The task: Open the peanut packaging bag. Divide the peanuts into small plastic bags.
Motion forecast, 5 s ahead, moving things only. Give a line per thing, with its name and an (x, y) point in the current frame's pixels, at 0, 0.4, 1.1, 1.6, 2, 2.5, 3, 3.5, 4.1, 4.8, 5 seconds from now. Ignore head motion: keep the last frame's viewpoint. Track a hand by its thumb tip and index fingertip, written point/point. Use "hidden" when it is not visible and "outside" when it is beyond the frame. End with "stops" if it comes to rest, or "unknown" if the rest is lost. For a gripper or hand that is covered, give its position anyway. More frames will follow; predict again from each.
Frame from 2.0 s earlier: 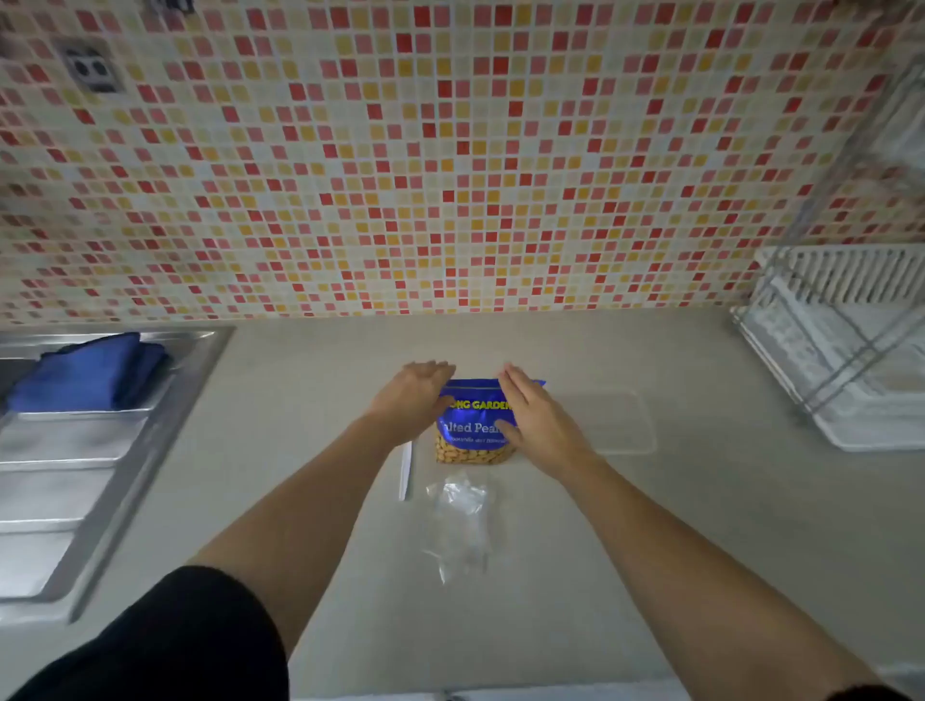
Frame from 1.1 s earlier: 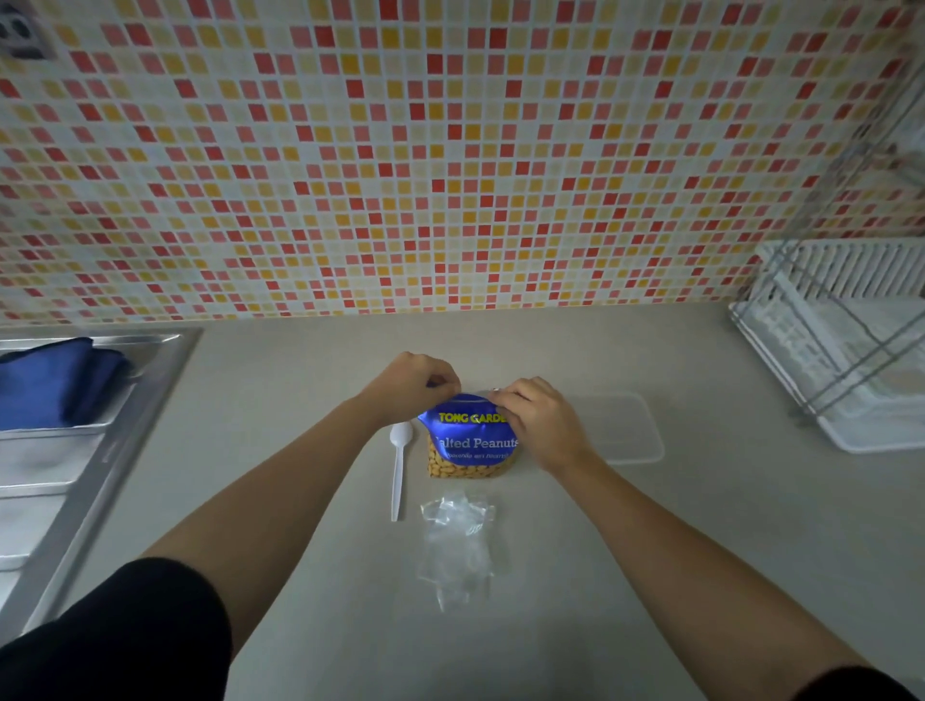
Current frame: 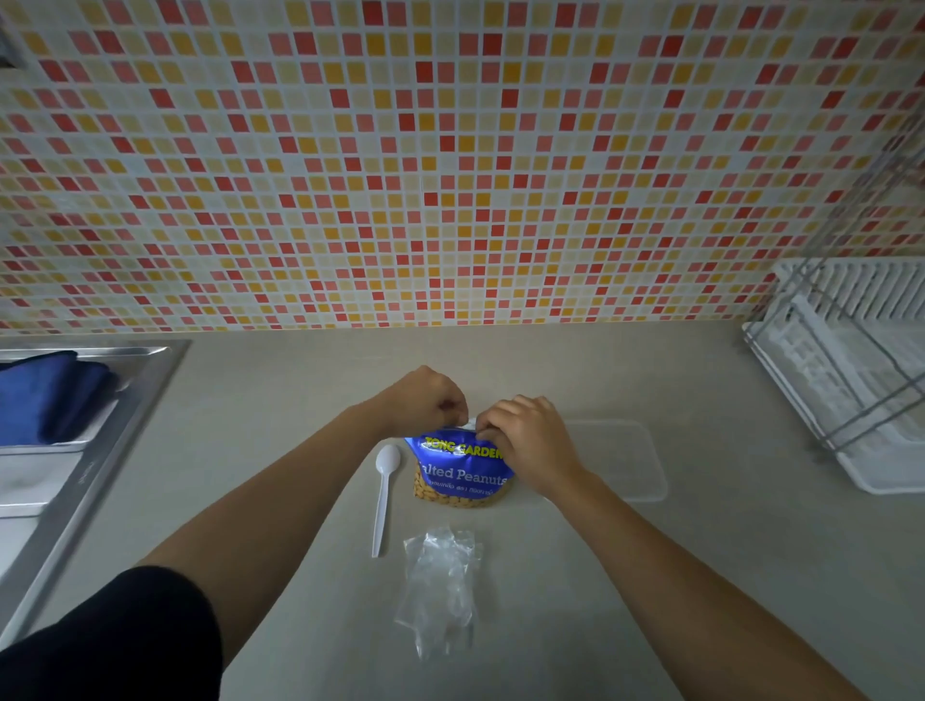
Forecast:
white plastic spoon: (382, 497) (382, 497) (382, 497) (382, 497) (382, 497) (374, 484) (433, 391) (451, 416) (439, 430) stops
left hand: (459, 412)/(460, 418) (452, 409)/(458, 417) (462, 382)/(461, 383) (439, 435)/(438, 409) (363, 429)/(364, 432) (368, 482)/(372, 490) (424, 380)/(413, 374) (454, 385)/(442, 387) (427, 408)/(425, 392) (439, 563)/(438, 555) (444, 551)/(442, 551)
right hand: (482, 432)/(484, 437) (483, 429)/(484, 432) (481, 465)/(482, 461) (488, 443)/(487, 399) (489, 445)/(490, 398) (488, 443)/(491, 393) (487, 446)/(488, 395) (486, 445)/(490, 395) (495, 440)/(499, 419) (496, 588)/(508, 529) (510, 551)/(499, 533)

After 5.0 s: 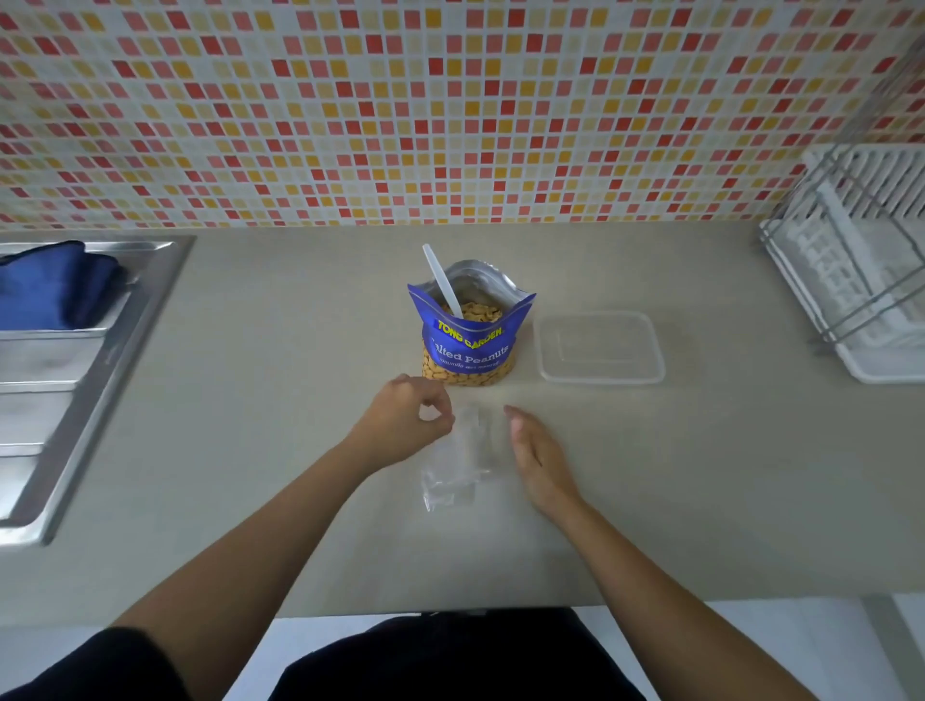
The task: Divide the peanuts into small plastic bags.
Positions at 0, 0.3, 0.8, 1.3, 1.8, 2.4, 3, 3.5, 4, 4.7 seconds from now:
white plastic spoon: (444, 285) (444, 285) (444, 285) (444, 285) (444, 285) (444, 285) (444, 265) (444, 294) (426, 280) (430, 221)
small clear plastic bag: (462, 438) (490, 357) (512, 317) (505, 300) (503, 297) (521, 287) (524, 300) (530, 299) (527, 293) (492, 280)
left hand: (449, 415)/(447, 416) (454, 343)/(460, 346) (466, 311)/(465, 283) (452, 289)/(463, 291) (464, 292)/(479, 282) (428, 217)/(409, 222) (436, 224)/(431, 233) (404, 268)/(417, 282) (369, 261)/(382, 268) (400, 180)/(412, 198)
right hand: (511, 418)/(501, 409) (503, 361)/(511, 352) (545, 320)/(553, 290) (542, 296)/(564, 258) (477, 338)/(495, 253) (485, 308)/(503, 257) (495, 309)/(515, 280) (502, 306)/(515, 282) (496, 305)/(519, 266) (464, 297)/(480, 263)

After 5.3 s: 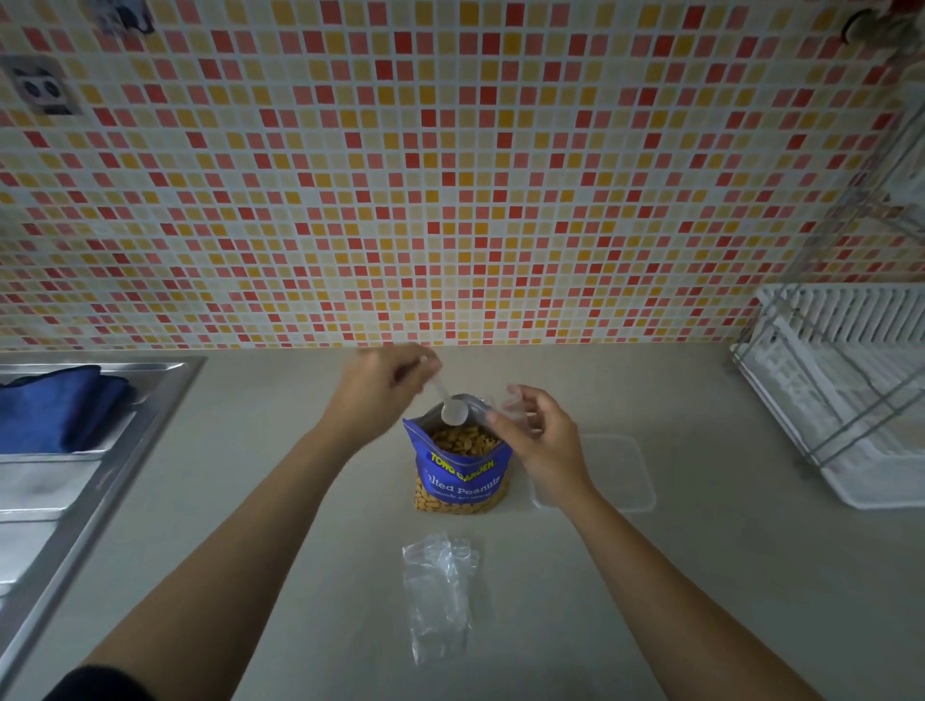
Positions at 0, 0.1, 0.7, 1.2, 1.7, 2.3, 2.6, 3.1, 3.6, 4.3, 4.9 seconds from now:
white plastic spoon: (444, 393) (453, 417) (437, 428) (437, 423) (422, 376) (428, 413) (419, 421) stops
small clear plastic bag: (515, 418) (515, 425) (516, 430) (525, 426) (485, 419) (510, 425) (519, 418) (567, 493) (628, 583) (643, 580) (643, 580)
left hand: (434, 364)/(438, 369) (445, 392)/(448, 398) (405, 397)/(415, 413) (379, 403)/(395, 411) (373, 333)/(389, 346) (394, 364)/(402, 380) (410, 389)/(399, 364) (570, 518)/(565, 522) (612, 598)/(600, 577) (495, 563)/(499, 542) (426, 557)/(422, 551)
right hand: (486, 415)/(505, 392) (488, 424)/(504, 402) (490, 431)/(503, 410) (498, 425)/(516, 398) (461, 433)/(481, 396) (486, 409)/(508, 387) (499, 404)/(526, 389) (581, 471)/(576, 467) (642, 587)/(641, 566) (570, 583)/(561, 560) (477, 609)/(492, 551)

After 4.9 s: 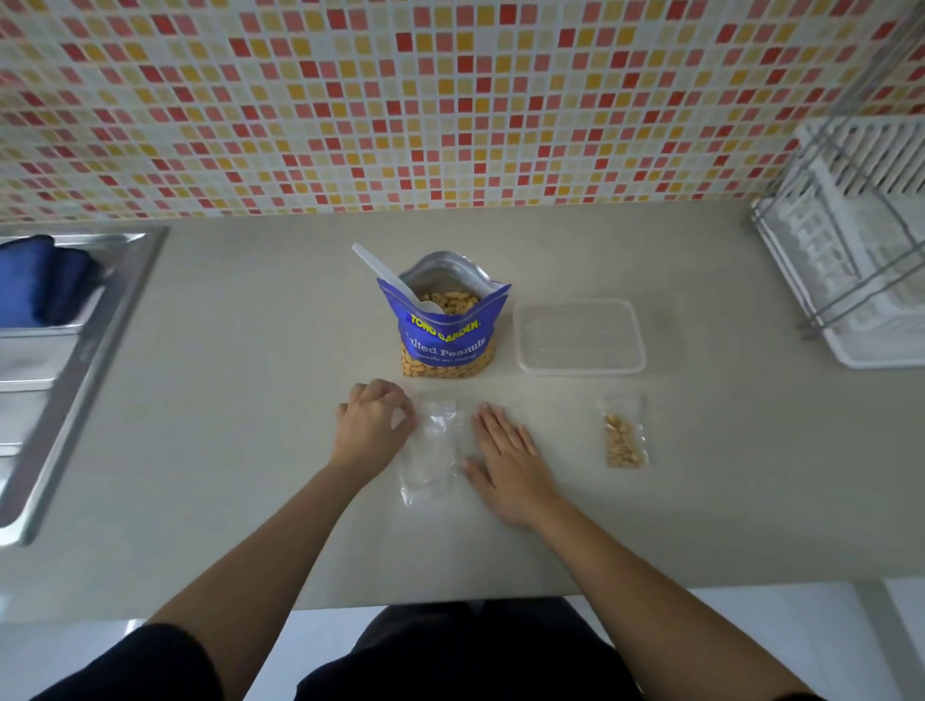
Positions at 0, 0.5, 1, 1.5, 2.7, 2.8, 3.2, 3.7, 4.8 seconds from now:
white plastic spoon: (397, 282) (397, 282) (397, 282) hidden (419, 292) (418, 289) (385, 273) (389, 212) (432, 283)
small clear plastic bag: (429, 441) (458, 353) (444, 298) (435, 293) (501, 293) (501, 287) (485, 283) (465, 270) (498, 282)
left hand: (412, 416)/(408, 412) (404, 353)/(418, 352) (392, 297)/(391, 281) (407, 290)/(396, 263) (393, 257)/(404, 278) (382, 255)/(395, 273) (333, 238)/(351, 255) (354, 154)/(368, 180) (416, 242)/(416, 260)
right hand: (460, 460)/(478, 411) (466, 362)/(477, 339) (485, 298)/(489, 264) (411, 322)/(421, 258) (469, 296)/(486, 272) (471, 294)/(489, 265) (453, 300)/(473, 247) (429, 281)/(449, 232) (470, 285)/(493, 254)

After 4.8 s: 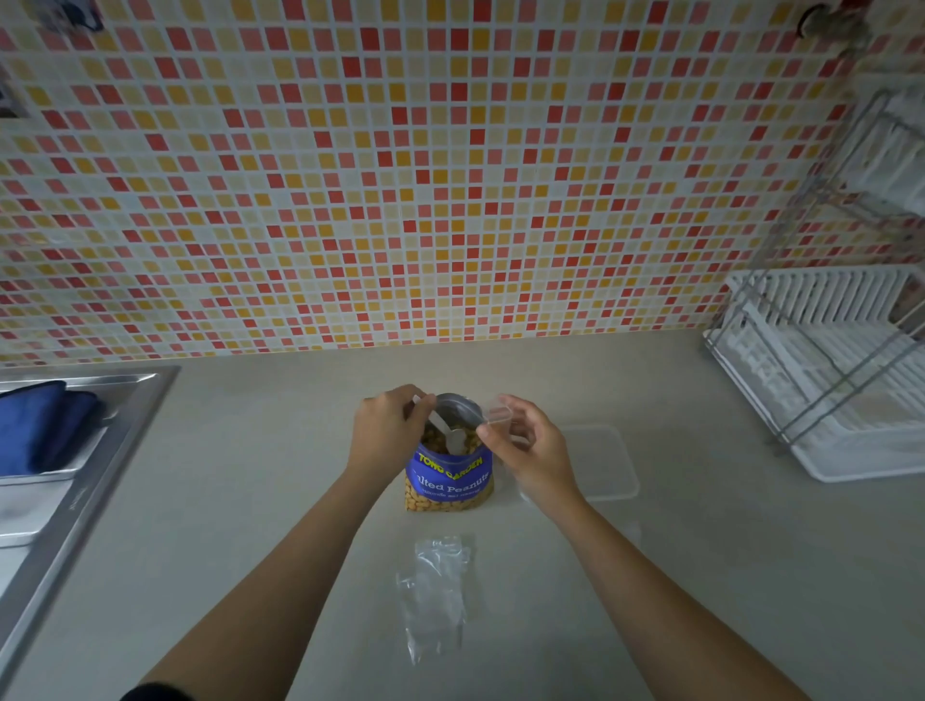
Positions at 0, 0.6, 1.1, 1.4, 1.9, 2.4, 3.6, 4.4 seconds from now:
white plastic spoon: (439, 423) (405, 420) (398, 411) (404, 373) (393, 385) (408, 424) stops
small clear plastic bag: (502, 425) (513, 423) (501, 424) (470, 416) (487, 430) (552, 453) (587, 582) (587, 582)
left hand: (426, 390)/(425, 404) (361, 391)/(374, 403) (339, 391)/(353, 398) (359, 333)/(371, 345) (365, 360)/(374, 376) (545, 483)/(528, 451) (497, 563)/(490, 541) (420, 598)/(414, 594)
right hand: (477, 429)/(495, 398) (491, 418)/(507, 385) (470, 433)/(488, 388) (443, 425)/(465, 380) (460, 420)/(488, 387) (526, 430)/(559, 410) (586, 587)/(565, 565) (466, 545)/(469, 544)

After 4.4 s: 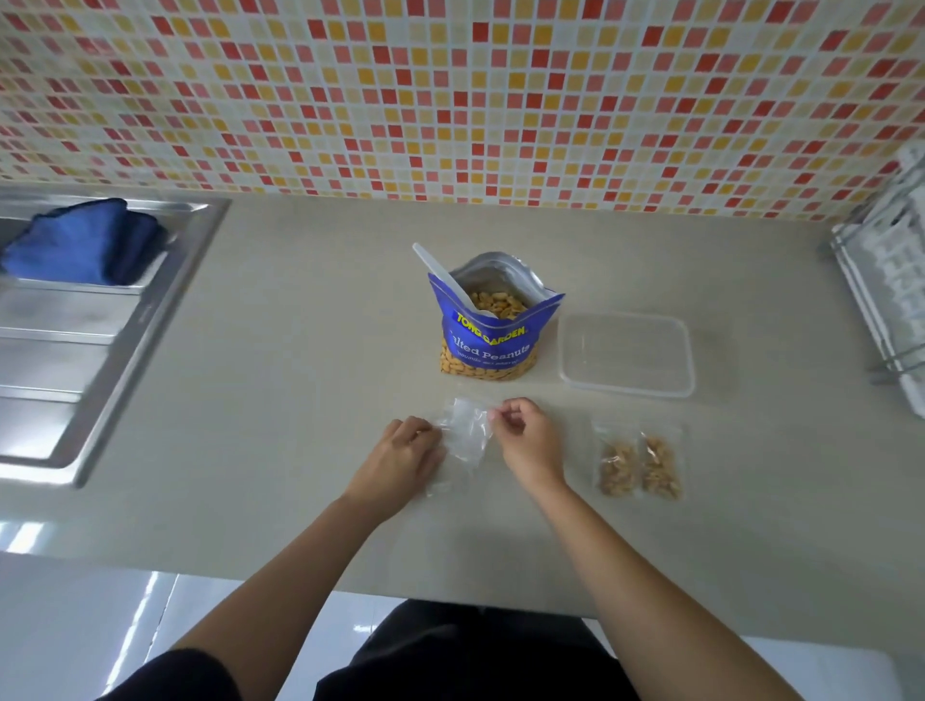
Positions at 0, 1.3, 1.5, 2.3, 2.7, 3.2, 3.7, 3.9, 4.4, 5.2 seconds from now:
white plastic spoon: (449, 283) (449, 283) (449, 283) (475, 270) (460, 293) (457, 275) (442, 230) (468, 217) (480, 285) (447, 279)
small clear plastic bag: (467, 429) (519, 359) (512, 350) (544, 315) (537, 314) (560, 302) (522, 281) (520, 276) (557, 306) (565, 298)
left hand: (441, 449)/(437, 445) (477, 351)/(475, 313) (478, 339)/(479, 294) (463, 230)/(459, 244) (443, 261)/(449, 278) (415, 246)/(426, 255) (402, 182)/(412, 195) (460, 176)/(462, 194) (472, 256)/(473, 271) (406, 249)/(416, 257)
right hand: (494, 412)/(497, 412) (534, 372)/(569, 318) (480, 385)/(516, 304) (508, 327)/(530, 289) (506, 327)/(528, 288) (524, 308)/(552, 262) (485, 292)/(514, 252) (483, 277)/(514, 243) (532, 298)/(556, 280) (534, 297)/(566, 266)

